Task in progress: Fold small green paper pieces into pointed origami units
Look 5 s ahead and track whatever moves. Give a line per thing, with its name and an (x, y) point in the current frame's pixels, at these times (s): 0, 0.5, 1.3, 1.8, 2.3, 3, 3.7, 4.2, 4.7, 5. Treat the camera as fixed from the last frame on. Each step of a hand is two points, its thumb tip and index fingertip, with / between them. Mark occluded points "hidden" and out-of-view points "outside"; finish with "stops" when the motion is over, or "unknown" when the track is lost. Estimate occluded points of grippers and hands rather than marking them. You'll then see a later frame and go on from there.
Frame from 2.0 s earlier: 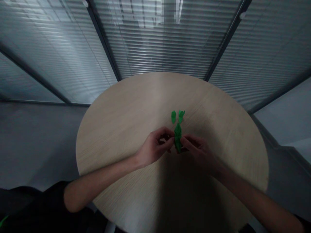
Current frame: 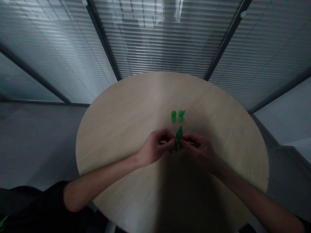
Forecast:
folded green paper piece: (178, 139) (180, 137) (178, 137) (178, 137) (178, 137) (179, 138) (180, 141) (180, 141) (182, 143) (186, 141)
left hand: (180, 141)/(174, 143) (182, 140)/(178, 142) (181, 140)/(175, 141) (180, 139)/(175, 142) (179, 138)/(175, 141) (178, 145)/(182, 135) (179, 145)/(180, 135) (179, 145)/(181, 140) (175, 138)/(182, 139) (178, 145)/(185, 136)
right hand: (179, 142)/(176, 141) (179, 140)/(178, 140) (179, 139)/(178, 141) (178, 141)/(176, 143) (179, 140)/(177, 144) (180, 142)/(175, 142) (180, 141)/(178, 146) (180, 141)/(179, 145) (183, 141)/(180, 146) (183, 141)/(184, 149)

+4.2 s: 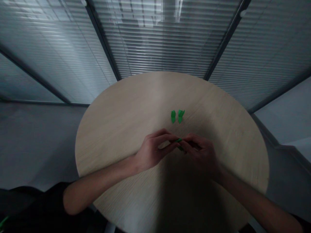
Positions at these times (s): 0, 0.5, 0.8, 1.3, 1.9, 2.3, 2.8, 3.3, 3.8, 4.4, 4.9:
folded green paper piece: (179, 142) (181, 144) (185, 142) (180, 142) (178, 142) (180, 146) (184, 148) (181, 145) stops
left hand: (178, 146)/(180, 141) (174, 139)/(181, 140) (177, 146)/(184, 137) (178, 143)/(178, 144) (179, 145)/(179, 144) (178, 146)/(183, 143) (180, 152)/(183, 146) (180, 143)/(177, 144) (178, 142)/(178, 142) (179, 141)/(176, 144) (178, 140)/(175, 145)
right hand: (179, 142)/(179, 146) (182, 142)/(179, 146) (183, 142)/(183, 150) (179, 142)/(175, 149) (180, 143)/(179, 153) (181, 143)/(180, 152) (182, 144)/(183, 155) (182, 142)/(177, 153) (180, 142)/(176, 150) stops

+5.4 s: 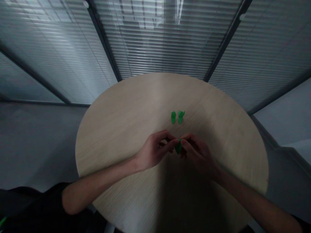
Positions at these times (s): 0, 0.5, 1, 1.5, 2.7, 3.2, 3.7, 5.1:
folded green paper piece: (178, 146) (179, 148) (180, 143) (178, 140) (176, 138) (176, 139) (180, 138) (179, 140)
left hand: (179, 141)/(176, 146) (179, 142)/(176, 147) (180, 142)/(177, 143) (180, 141)/(175, 142) (177, 136)/(173, 139) (181, 144)/(175, 143) (180, 144)/(179, 143) (178, 147)/(181, 144)
right hand: (181, 140)/(180, 147) (180, 141)/(180, 147) (179, 143)/(180, 152) (176, 146)/(176, 152) (181, 138)/(177, 151) (181, 139)/(181, 143) (179, 142)/(181, 137) (180, 142)/(180, 144)

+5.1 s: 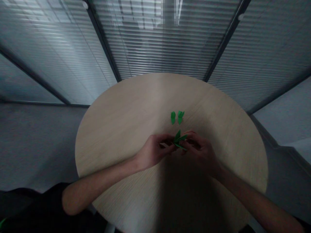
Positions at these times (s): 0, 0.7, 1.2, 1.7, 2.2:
right hand: (179, 142)/(179, 144) (178, 142)/(180, 144) (177, 144)/(178, 144) (178, 143)/(178, 143) (184, 136)/(181, 134)

